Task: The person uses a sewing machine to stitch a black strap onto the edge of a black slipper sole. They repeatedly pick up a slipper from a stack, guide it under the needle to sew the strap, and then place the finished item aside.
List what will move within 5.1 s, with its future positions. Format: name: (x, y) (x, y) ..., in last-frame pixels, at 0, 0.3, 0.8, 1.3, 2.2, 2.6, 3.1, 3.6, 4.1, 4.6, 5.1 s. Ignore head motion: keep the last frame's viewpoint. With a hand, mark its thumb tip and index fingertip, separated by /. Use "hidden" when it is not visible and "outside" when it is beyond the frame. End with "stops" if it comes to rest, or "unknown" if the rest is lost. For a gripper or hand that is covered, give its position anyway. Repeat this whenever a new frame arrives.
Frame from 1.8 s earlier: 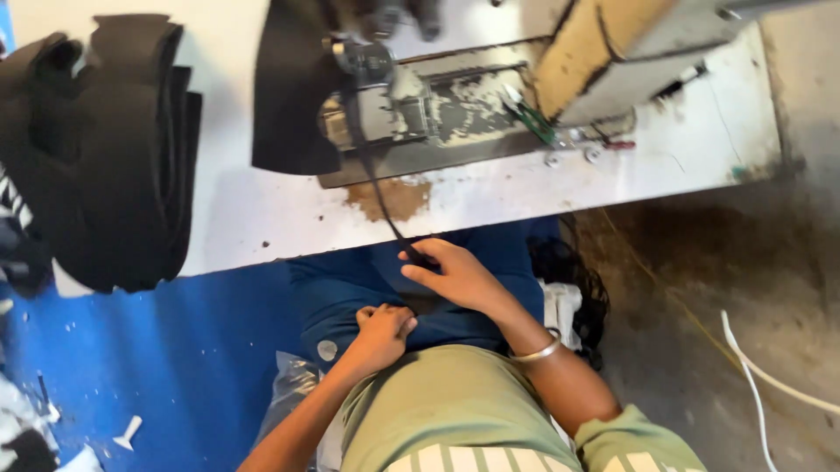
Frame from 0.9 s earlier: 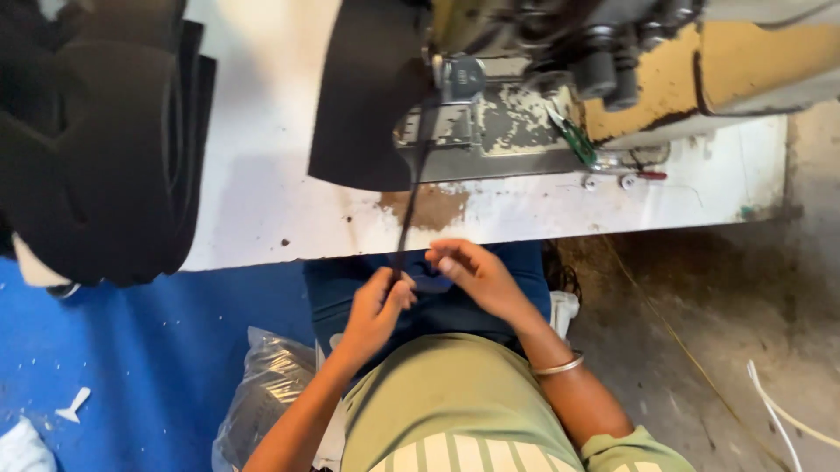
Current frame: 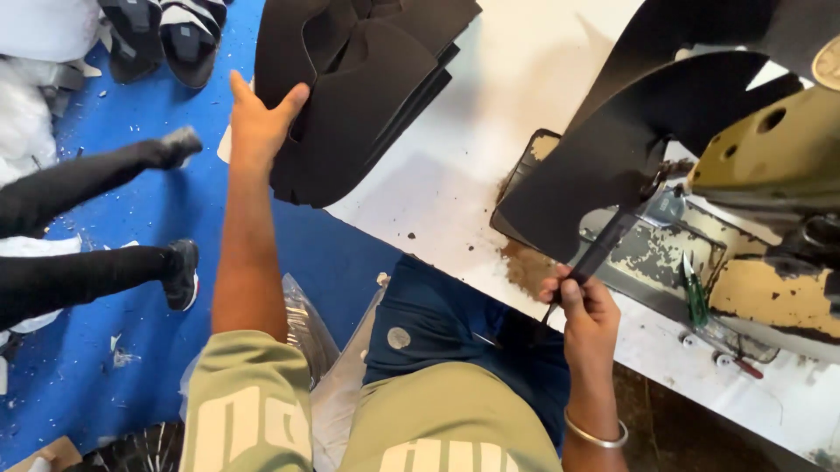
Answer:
black strap: (593, 256) (591, 260) (579, 282) (579, 306) (566, 289) (648, 230) (582, 306) (608, 309) (631, 293) (615, 298) (606, 296)
black slipper piece: (348, 85) (364, 99) (429, 236) (538, 202) (549, 197) (539, 195) (570, 235) (571, 233) (573, 223) (570, 219) (559, 201)
left hand: (304, 91)/(233, 69) (302, 80)/(275, 50) (454, 265)/(438, 226) (594, 249)/(605, 206) (616, 221)/(632, 202) (628, 264)/(648, 249) (627, 265)/(643, 250) (633, 258)/(645, 242) (639, 252)/(653, 235) (638, 255)/(655, 235) (612, 248)/(636, 230)
right hand: (569, 281)/(561, 271) (564, 287)/(552, 280) (563, 318)/(552, 303) (558, 365)/(545, 344) (540, 343)/(528, 325) (605, 274)/(562, 276) (625, 307)/(647, 283) (630, 291)/(640, 272) (610, 281)/(617, 266) (540, 291)/(571, 262) (501, 280)/(509, 255)

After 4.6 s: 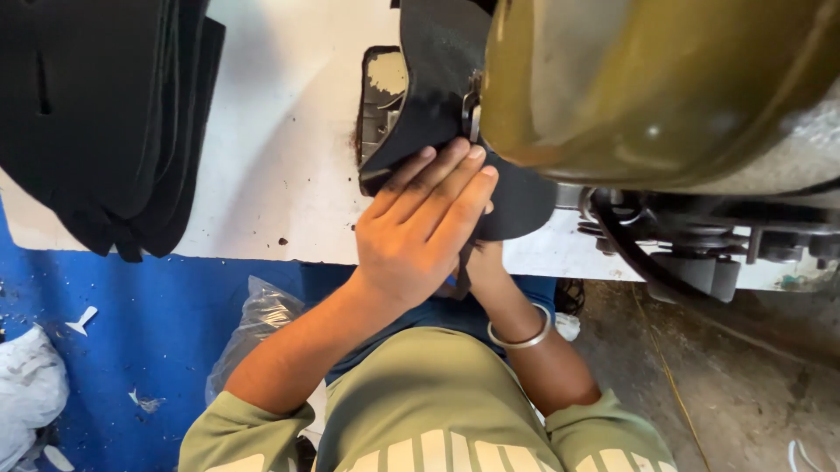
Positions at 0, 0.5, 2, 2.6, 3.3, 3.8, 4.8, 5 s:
black strap: (463, 269) (457, 265) (497, 254) (471, 263) (467, 247) (468, 241) (474, 175) (469, 176)
black slipper piece: (459, 125) (439, 111) (419, 107) (418, 118) (410, 95) (404, 78) (389, 46) (389, 46)
black slipper piece: (68, 98) (68, 98) (68, 98) (68, 98) (68, 98) (68, 98) (68, 98) (97, 93)
left hand: (479, 197)/(486, 165) (448, 198)/(466, 164) (464, 192)/(477, 165) (465, 198)/(481, 178) (462, 189)/(477, 175) (469, 186)/(472, 175) outside (29, 69)/outside
right hand: (443, 234)/(468, 184) (399, 238)/(394, 209) (483, 195)/(506, 157) (466, 216)/(475, 188) (468, 181)/(484, 148) (490, 182)/(488, 161) (455, 221)/(444, 209) (451, 222)/(440, 210)

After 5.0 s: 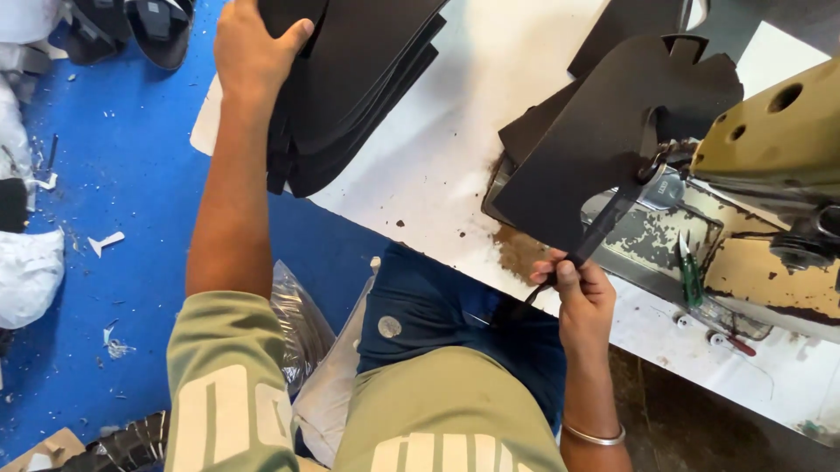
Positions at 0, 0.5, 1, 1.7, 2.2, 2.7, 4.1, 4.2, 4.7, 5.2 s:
black strap: (595, 236) (595, 241) (594, 275) (564, 272) (550, 293) (587, 309) (603, 282) (616, 276) (604, 266) (600, 269)
black slipper piece: (339, 63) (377, 163) (569, 176) (571, 174) (584, 171) (581, 197) (594, 189) (590, 187) stops
left hand: (315, 28)/outside (383, 186)/(390, 135) (586, 238)/(600, 197) (597, 211)/(594, 159) (622, 220)/(646, 209) (603, 237)/(635, 223) (630, 232)/(649, 216) (631, 235)/(651, 217) (634, 233)/(645, 219) (615, 232)/(639, 221)
right hand: (565, 265)/(553, 254) (568, 281)/(555, 270) (581, 332)/(556, 317) (540, 320)/(522, 306) (530, 318)/(519, 299) (615, 272)/(607, 250) (593, 256)/(608, 235) (577, 256)/(599, 233) (543, 258)/(559, 235) (513, 248)/(530, 224)

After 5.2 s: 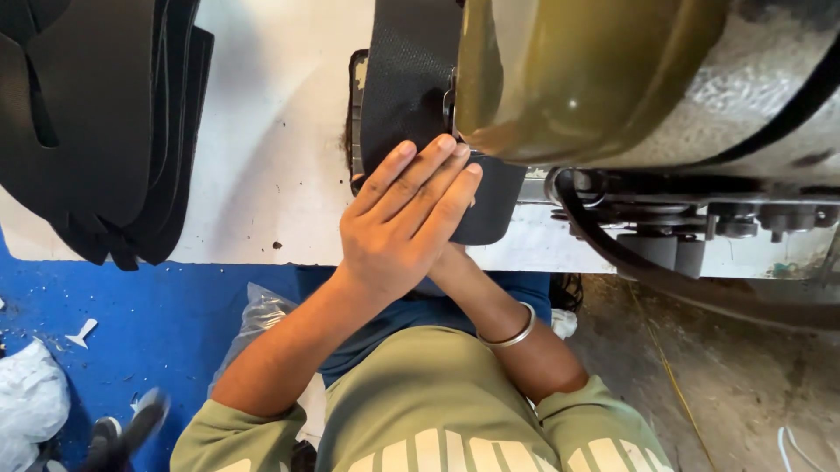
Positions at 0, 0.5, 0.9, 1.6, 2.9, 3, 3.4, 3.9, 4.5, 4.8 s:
black strap: (442, 245) (448, 243) (423, 250) (439, 274) (430, 247) (430, 245) (433, 245) (425, 194) (412, 399) (470, 397)
black slipper piece: (433, 125) (415, 125) (412, 123) (407, 132) (380, 103) (376, 96) (369, 87) (355, 97) stops
left hand: (446, 190)/(465, 166) (435, 187)/(444, 161) (435, 194)/(442, 173) (448, 197)/(451, 167) (437, 195)/(443, 169) (436, 190)/(443, 168) (443, 189)/(443, 164) (432, 282)/(435, 270) (280, 331)/(257, 322) (40, 368)/(32, 378)
right hand: (400, 221)/(403, 189) (393, 237)/(392, 223) (556, 213)/(551, 202) (469, 193)/(472, 176) (444, 196)/(461, 162) (443, 184)/(465, 169) (453, 166)/(473, 190) (465, 219)/(445, 206) outside outside

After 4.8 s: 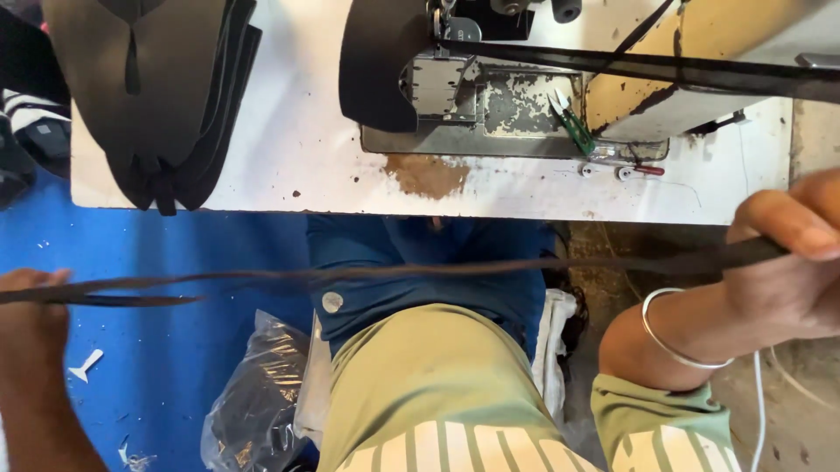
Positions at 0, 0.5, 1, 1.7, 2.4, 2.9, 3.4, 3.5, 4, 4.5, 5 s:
black strap: (472, 269) (482, 209) (438, 186) (435, 101) (421, 109) (435, 123) (450, 152) (448, 150) (435, 156) (432, 161) (424, 168)
black slipper piece: (134, 72) (134, 72) (134, 72) (134, 72) (126, 62) (186, 124) (377, 87) (383, 72) (396, 58) (399, 67) (393, 60)
left hand: (72, 286)/(60, 300) (437, 161)/(438, 137) (404, 281)/(411, 257) (101, 47)/outside (146, 46)/(114, 17) (171, 170)/(136, 135) (407, 142)/(392, 103) (422, 131)/(403, 83) (422, 107)/(400, 65) (419, 95)/(399, 52) (435, 114)/(444, 88)
right hand: outside (587, 192)/(554, 182) (442, 260)/(449, 240) (434, 105)/(427, 111) (410, 146)/(412, 132) (426, 169)/(424, 152) (450, 214)/(438, 195) (451, 217)/(438, 195) (420, 225)/(412, 206) (418, 229)/(410, 207) (490, 169)/(493, 161)

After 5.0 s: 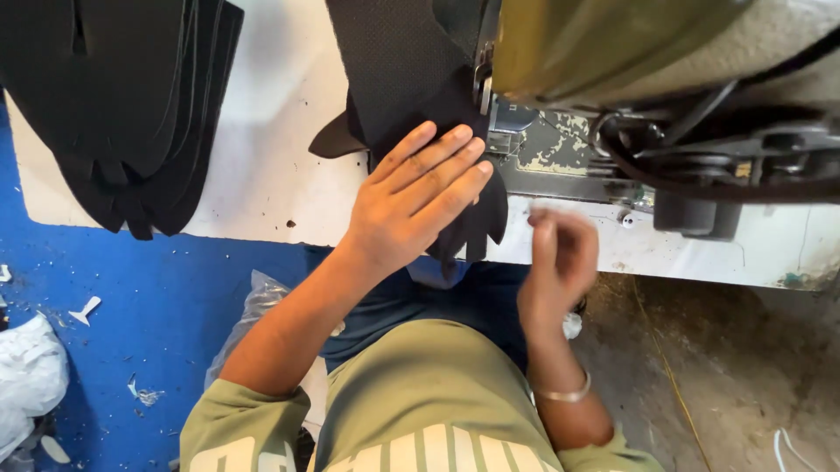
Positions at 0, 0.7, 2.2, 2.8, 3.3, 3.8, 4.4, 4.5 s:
black strap: (449, 262) (427, 257) (494, 241) (478, 249) (475, 260) (481, 236) (476, 229) (474, 231)
black slipper piece: (420, 111) (459, 135) (473, 112) (467, 114) (461, 88) (442, 82) (417, 104) (416, 106)
left hand: (469, 187)/(485, 162) (469, 191)/(479, 171) (488, 181)/(499, 152) (483, 181)/(491, 148) (485, 174)/(493, 151) (484, 178)/(491, 147) (473, 169)/(487, 146) (472, 171)/(485, 149)
right hand: (527, 232)/(530, 215) (530, 221)/(566, 175) (500, 186)/(523, 149) (418, 186)/(434, 155) (439, 277)/(439, 253) (510, 168)/(529, 137) (479, 203)/(487, 169) (474, 200)/(482, 168)

